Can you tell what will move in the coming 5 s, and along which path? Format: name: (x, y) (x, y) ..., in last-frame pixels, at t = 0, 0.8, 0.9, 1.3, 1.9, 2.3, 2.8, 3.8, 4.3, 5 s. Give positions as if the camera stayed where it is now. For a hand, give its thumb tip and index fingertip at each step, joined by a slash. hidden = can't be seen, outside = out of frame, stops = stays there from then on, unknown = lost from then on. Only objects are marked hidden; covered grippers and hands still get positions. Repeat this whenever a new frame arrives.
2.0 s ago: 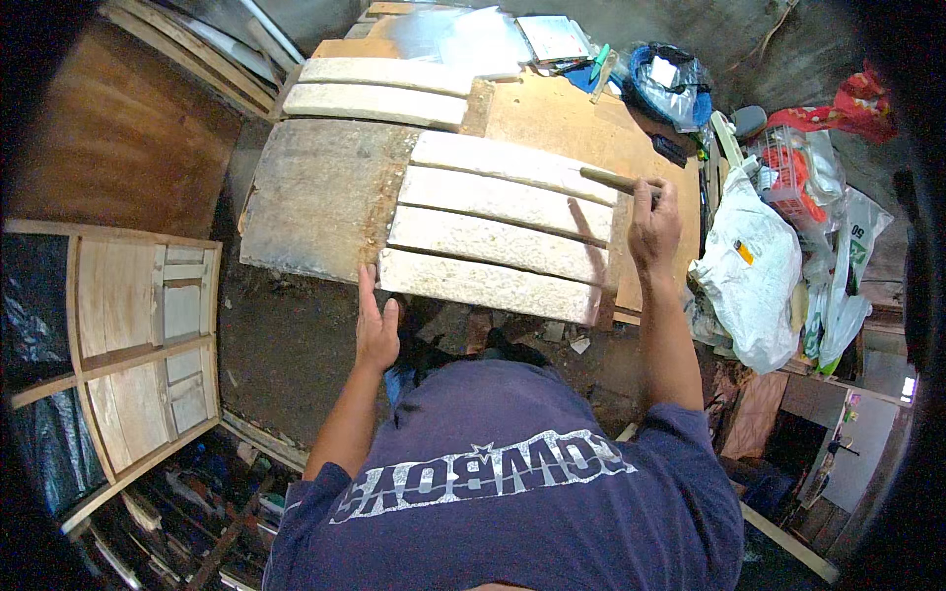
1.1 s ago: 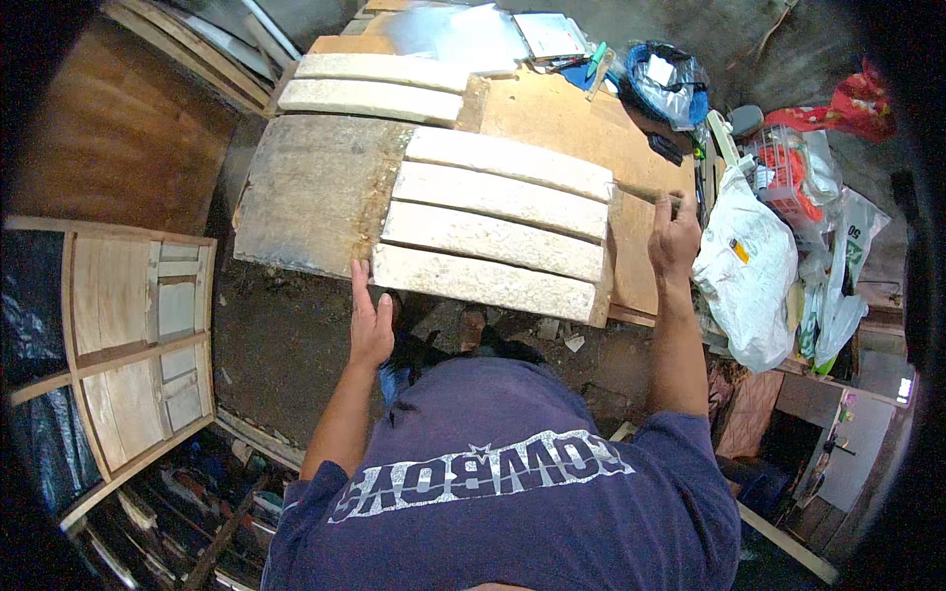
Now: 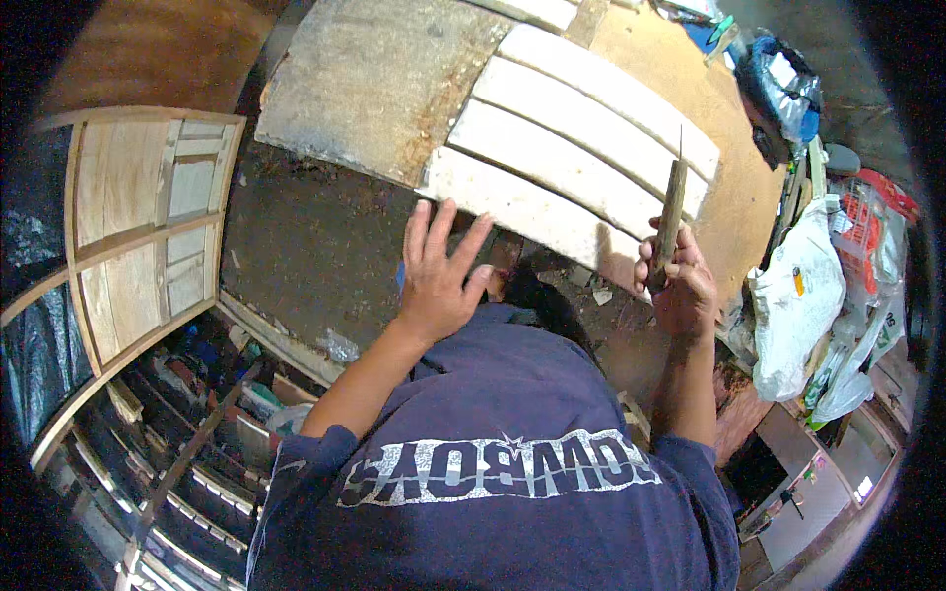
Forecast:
wooden-handled awl: (668, 222) (600, 255) (591, 253) (560, 251) (553, 242) (560, 239) (568, 235) (598, 225) (580, 235) (586, 243)
left hand: (484, 267)/(487, 221) (491, 280)/(491, 224) (490, 281)/(492, 227) (495, 284)/(503, 235) (499, 281)/(512, 236) (496, 280)/(514, 236) (503, 273)/(500, 213) (499, 262)/(500, 201) stops
right hand: (678, 248)/(659, 220) (598, 274)/(598, 227) (595, 274)/(590, 226) (569, 261)/(552, 228) (555, 261)/(541, 227) (556, 258)/(540, 227) (561, 252)/(541, 219) (542, 236)/(546, 220) (562, 246)/(540, 219) (556, 248)/(538, 220)

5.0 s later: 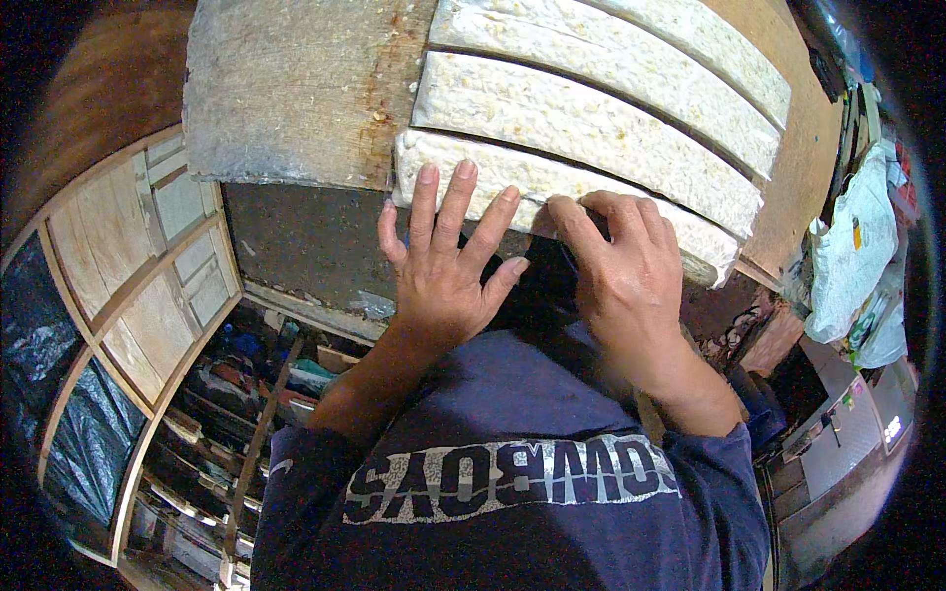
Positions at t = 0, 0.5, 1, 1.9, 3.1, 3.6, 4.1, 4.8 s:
wooden-handled awl: (636, 239) (629, 238) (634, 234) (642, 228) (777, 289) (701, 215) (705, 198) (732, 166)
right hand: (594, 246)/(566, 211) (571, 242)/(575, 226) (596, 251)/(570, 212) (604, 243)/(574, 216) (763, 259)/(796, 217) (673, 215)/(663, 166) (659, 197)/(661, 164) (655, 178)/(659, 153)

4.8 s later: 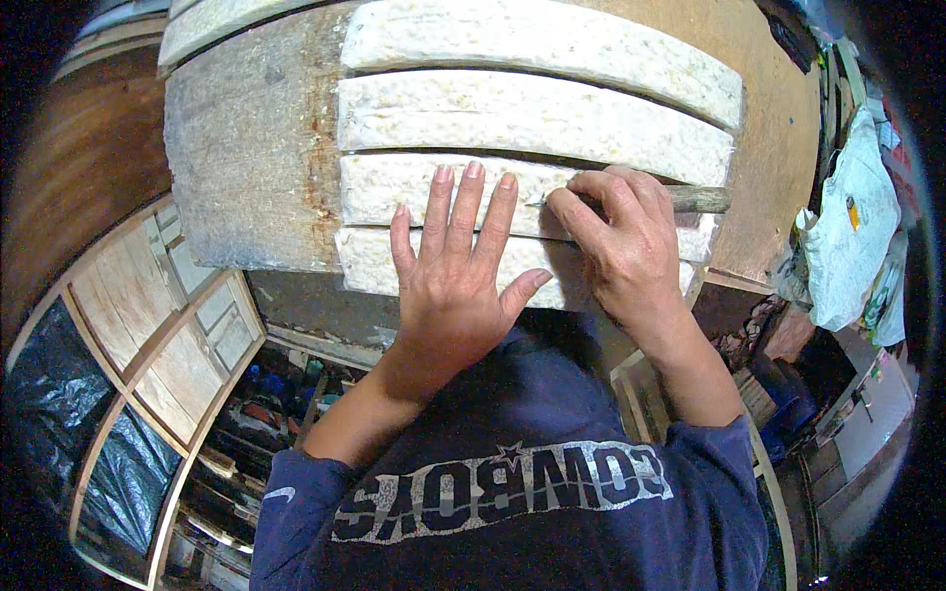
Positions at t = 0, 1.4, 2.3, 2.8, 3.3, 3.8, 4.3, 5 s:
wooden-handled awl: (658, 198) (648, 208) (660, 194) (662, 219) (653, 228) (644, 237) (651, 248) hidden
left hand: (536, 276)/(508, 186) (526, 289)/(513, 205) unknown
right hand: (572, 229)/(570, 204) (573, 230)/(556, 195) (574, 228)/(562, 197) (633, 236)/(616, 207) (689, 251)/(692, 217) (588, 229)/(585, 198) (589, 233)/(591, 204) (707, 177)/(709, 153)

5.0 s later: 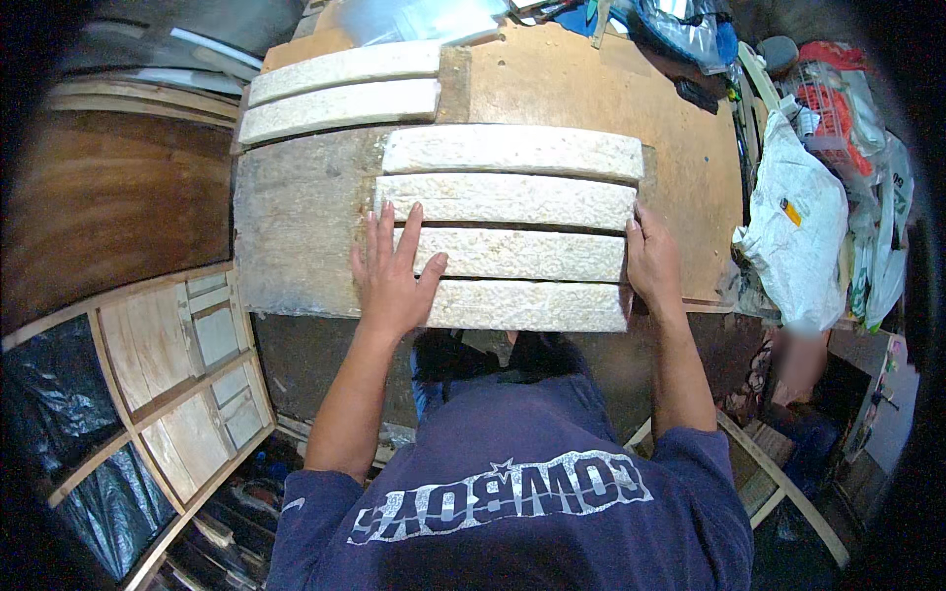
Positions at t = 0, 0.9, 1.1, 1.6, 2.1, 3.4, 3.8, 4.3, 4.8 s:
wooden-handled awl: hidden (658, 205) (651, 189) (638, 177) (607, 169) hidden (705, 210) (688, 195) hidden
left hand: (439, 260)/(416, 210) (443, 282)/(412, 229) (418, 303)/(380, 253) (404, 381)/(360, 351) (396, 402)/(358, 379) (429, 450)/(435, 447) (437, 447)/(439, 444) outside outside
right hand: (635, 225)/(637, 208) (641, 197)/(652, 172) (635, 184)/(643, 160) (620, 175)/(629, 146) (535, 160)/(534, 135) (587, 189)/(593, 174) (697, 168)/(698, 157) (675, 148)/(679, 134) (674, 128)/(676, 121)

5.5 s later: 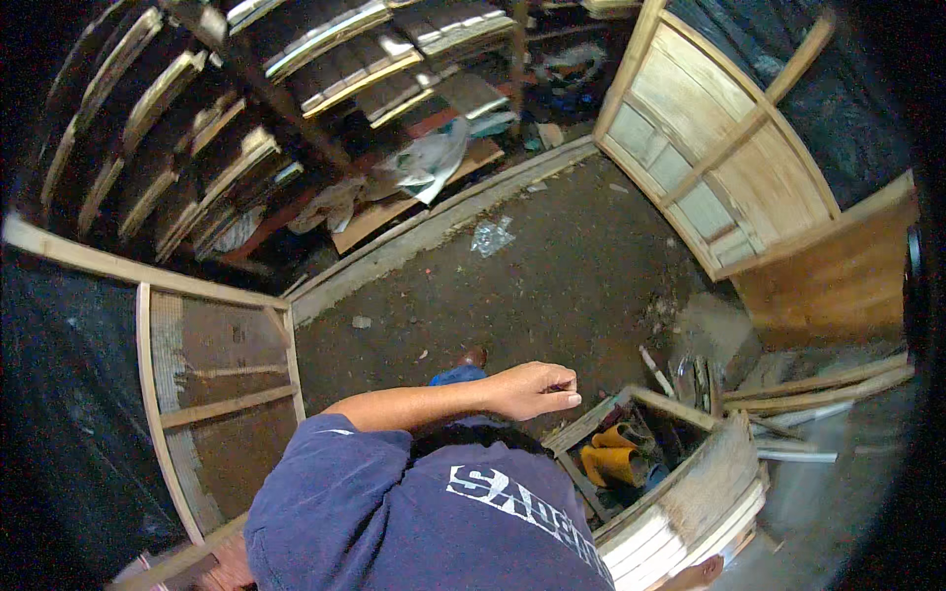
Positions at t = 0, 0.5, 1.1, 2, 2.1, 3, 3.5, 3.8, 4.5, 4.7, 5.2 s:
blue-edged wooden board of yellowish soybean tempeh: hidden (243, 215) (243, 215) (243, 215) (243, 215) hidden hidden hidden (294, 198) stops
left hand: (581, 403)/(566, 398) (452, 265)/(450, 273) (381, 214)/(384, 224) (279, 251)/(284, 255) (271, 263)/(275, 266) (267, 263)/(276, 268) (254, 228)/(262, 235) (263, 228)/(265, 224) (248, 228)/(273, 227) (248, 229)/(273, 223) (252, 220)/(278, 211)
right hand: (709, 563)/(716, 560) (672, 347)/(682, 340) (554, 203)/(557, 195) (343, 200)/(348, 204) (322, 204)/(328, 209) (306, 184)/(305, 187) (307, 180)/(307, 182) (306, 179)/(306, 179) (322, 201)/(323, 202) (329, 209)/(329, 209) (347, 229)/(347, 224)

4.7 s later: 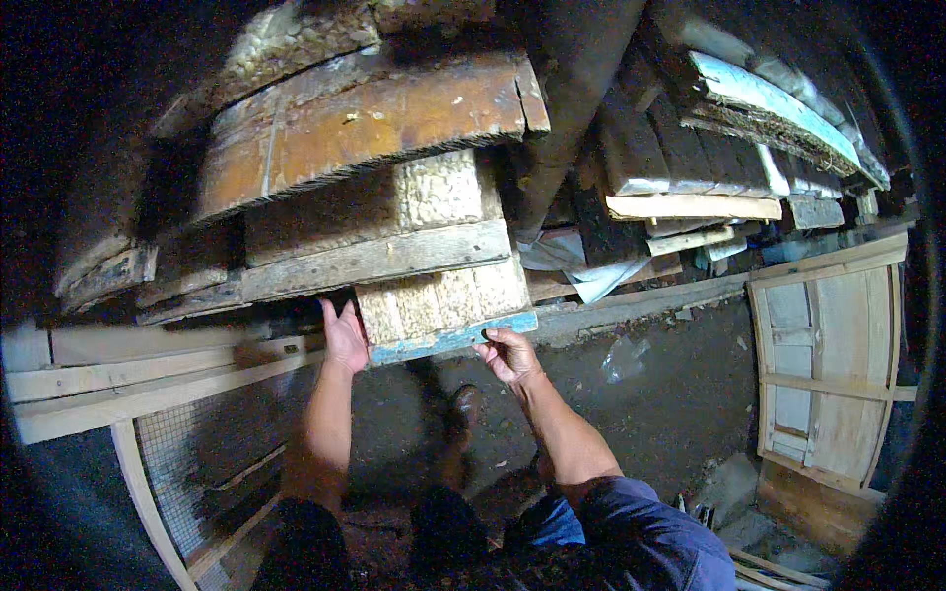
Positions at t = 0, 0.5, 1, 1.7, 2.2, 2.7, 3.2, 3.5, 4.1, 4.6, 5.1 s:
blue-edged wooden board of yellowish soybean tempeh: (440, 304) (450, 299) (462, 301) (495, 347) (556, 427) (633, 442) (730, 467) (798, 472) hidden hidden hidden
left hand: (323, 295)/(371, 288) (335, 282)/(387, 276) (344, 313)/(401, 303) (377, 388)/(440, 374) (493, 477)/(528, 476) (586, 506)/(602, 511) (662, 528)/(660, 541) (740, 508)/(730, 534) (876, 449)/(869, 477) unknown
right hand: (493, 331)/(490, 327) (511, 376)/(504, 351) (532, 410)/(528, 394) (596, 476)/(587, 441) (646, 519)/(642, 482) (664, 550)/(660, 524) (706, 564)/(702, 540) (734, 581)/(734, 556) unknown

